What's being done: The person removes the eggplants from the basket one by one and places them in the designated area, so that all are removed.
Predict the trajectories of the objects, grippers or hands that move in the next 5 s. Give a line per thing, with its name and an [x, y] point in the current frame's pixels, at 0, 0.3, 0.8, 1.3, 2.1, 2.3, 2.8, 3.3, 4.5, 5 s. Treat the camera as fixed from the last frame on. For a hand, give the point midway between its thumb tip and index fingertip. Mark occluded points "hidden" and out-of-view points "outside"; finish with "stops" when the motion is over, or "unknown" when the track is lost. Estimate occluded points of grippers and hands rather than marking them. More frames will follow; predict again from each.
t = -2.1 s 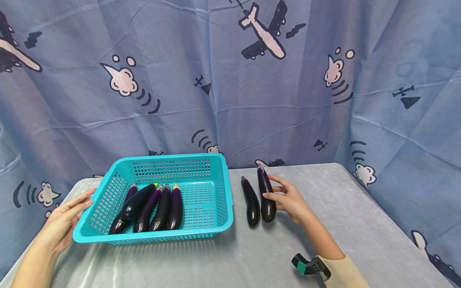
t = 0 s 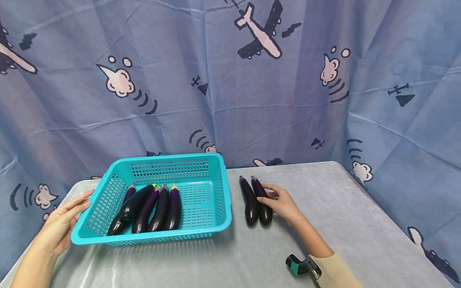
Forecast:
long purple eggplant with grey stem: [262, 201] [263, 201] [264, 201] [265, 201] [261, 202] [261, 202] [263, 201] [264, 201] [271, 194] [271, 194]
right hand: [267, 192] [268, 192] [271, 191] [275, 190] [271, 192] [271, 193] [271, 193] [273, 187] [238, 162] [219, 161]

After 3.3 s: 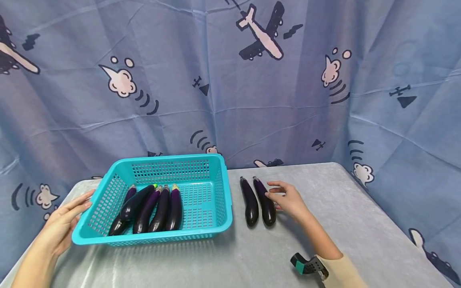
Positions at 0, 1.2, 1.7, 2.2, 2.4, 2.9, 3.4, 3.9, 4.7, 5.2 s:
long purple eggplant with grey stem: [265, 202] [274, 195] stops
right hand: [274, 188] [239, 162] [220, 162] [204, 163] [199, 165] [189, 167] [185, 173] [183, 184] [179, 196] [181, 195]

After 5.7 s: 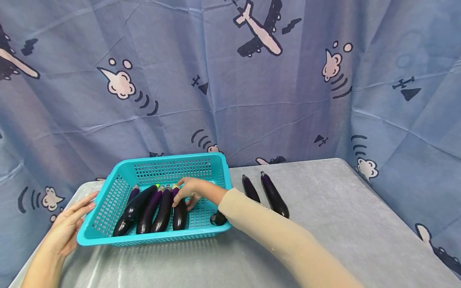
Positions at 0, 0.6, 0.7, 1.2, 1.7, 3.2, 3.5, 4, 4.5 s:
long purple eggplant with pale green stem: [179, 208] [180, 205] [181, 204] [181, 198] [182, 189] [210, 181] [220, 180] [240, 183] [263, 184]
right hand: [183, 194] [183, 191] [183, 190] [183, 184] [186, 174] [212, 161] [223, 160] [242, 163] [266, 166]

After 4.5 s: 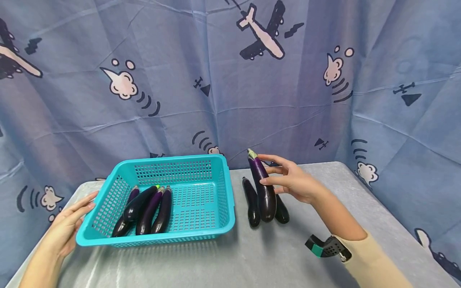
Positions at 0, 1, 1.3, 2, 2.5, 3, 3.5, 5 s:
long purple eggplant with pale green stem: [264, 186] [289, 188] [292, 192] [282, 200] stops
right hand: [267, 168] [294, 174] [295, 180] [288, 189] [284, 191] [285, 192] [287, 190] [272, 171]

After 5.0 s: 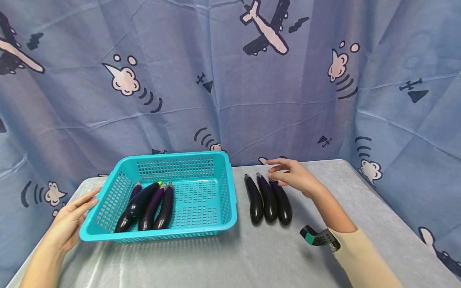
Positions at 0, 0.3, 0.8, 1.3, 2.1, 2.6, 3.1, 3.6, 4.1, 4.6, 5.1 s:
right hand: [274, 168] [265, 164] [251, 160] [235, 157] [205, 161] [187, 167] [181, 175] [181, 178] [176, 189] [173, 193] [172, 193]

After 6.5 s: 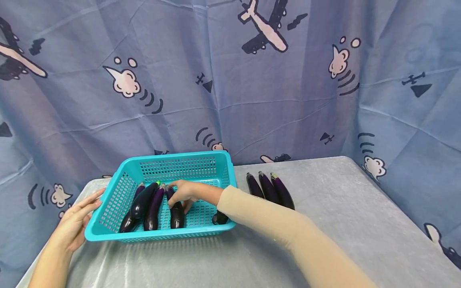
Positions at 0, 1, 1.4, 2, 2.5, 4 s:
long dark purple eggplant: [176, 208] [177, 207] [178, 204] [174, 192] [172, 183] [204, 184]
right hand: [176, 195] [178, 193] [178, 188] [177, 175] [177, 167] [205, 165]

